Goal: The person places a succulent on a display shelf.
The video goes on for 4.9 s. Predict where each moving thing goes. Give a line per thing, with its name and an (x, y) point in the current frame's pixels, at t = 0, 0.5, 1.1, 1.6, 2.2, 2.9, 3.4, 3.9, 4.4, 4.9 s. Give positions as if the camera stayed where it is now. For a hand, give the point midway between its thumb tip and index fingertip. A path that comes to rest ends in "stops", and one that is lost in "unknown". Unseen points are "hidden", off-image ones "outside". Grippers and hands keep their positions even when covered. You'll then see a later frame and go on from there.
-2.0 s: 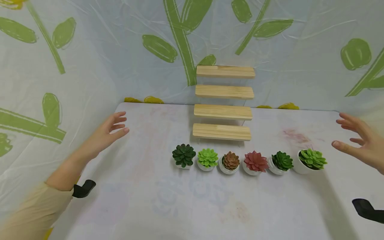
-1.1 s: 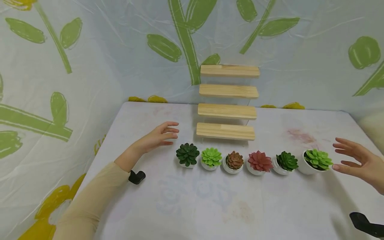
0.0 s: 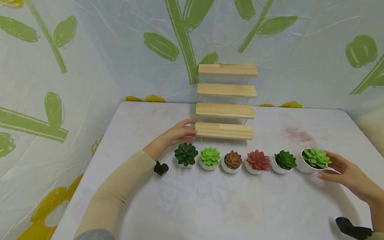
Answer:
light green succulent in tall white pot: (313, 161) (313, 160) (312, 159) (311, 144) (303, 116) (276, 87) (263, 72) (248, 63) (238, 57) (236, 58)
right hand: (324, 161) (322, 162) (321, 160) (320, 146) (311, 117) (283, 88) (268, 72) (253, 60) (246, 53) (243, 54)

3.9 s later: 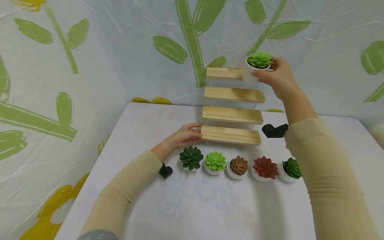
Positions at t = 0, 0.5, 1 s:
light green succulent in tall white pot: (257, 67) (248, 61) (245, 62)
right hand: (262, 64) (255, 57) (252, 58)

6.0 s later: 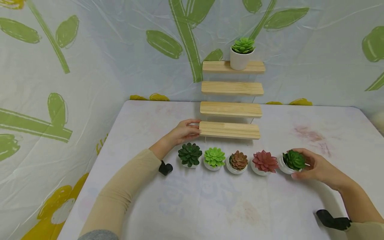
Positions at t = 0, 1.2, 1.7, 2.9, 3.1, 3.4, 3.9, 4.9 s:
dark green succulent in round ribbed pot: (292, 162) (293, 140) (288, 128) (266, 102) (261, 98) (252, 93) (240, 85) (226, 81)
right hand: (297, 164) (299, 142) (294, 130) (271, 102) (265, 99) (257, 94) (244, 86) (230, 82)

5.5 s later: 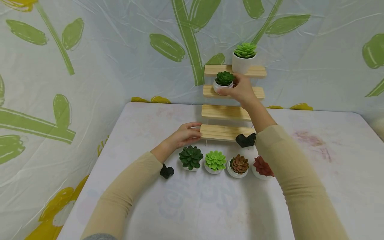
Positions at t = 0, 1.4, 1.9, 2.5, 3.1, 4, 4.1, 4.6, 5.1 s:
red succulent in white pot: (262, 167) (262, 167) (262, 167) (262, 167) (262, 167) (265, 166) (265, 166) (266, 165) (271, 156)
right hand: (227, 83) (245, 87) (261, 101) (282, 125) (285, 157) (271, 168) (270, 168) (271, 166) (275, 157)

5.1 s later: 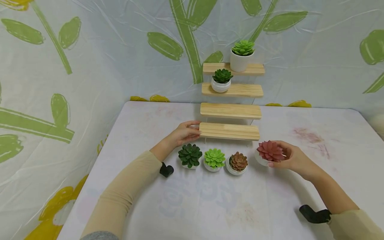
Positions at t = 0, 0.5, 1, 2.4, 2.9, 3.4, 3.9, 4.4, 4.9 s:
red succulent in white pot: (269, 153) (271, 140) (269, 125) (254, 84) (250, 81) stops
right hand: (273, 154) (274, 142) (271, 125) (256, 84) (253, 80) (254, 79) (262, 79) (274, 87) (277, 109)

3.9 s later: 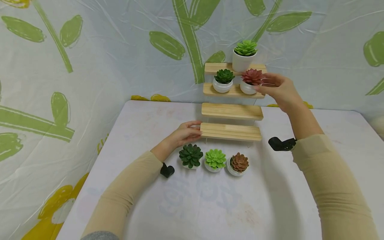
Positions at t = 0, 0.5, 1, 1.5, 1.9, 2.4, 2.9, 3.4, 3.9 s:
right hand: (264, 80) (277, 88) (280, 110) (277, 129) (263, 148) (249, 164) (245, 165) (245, 164) (246, 159)

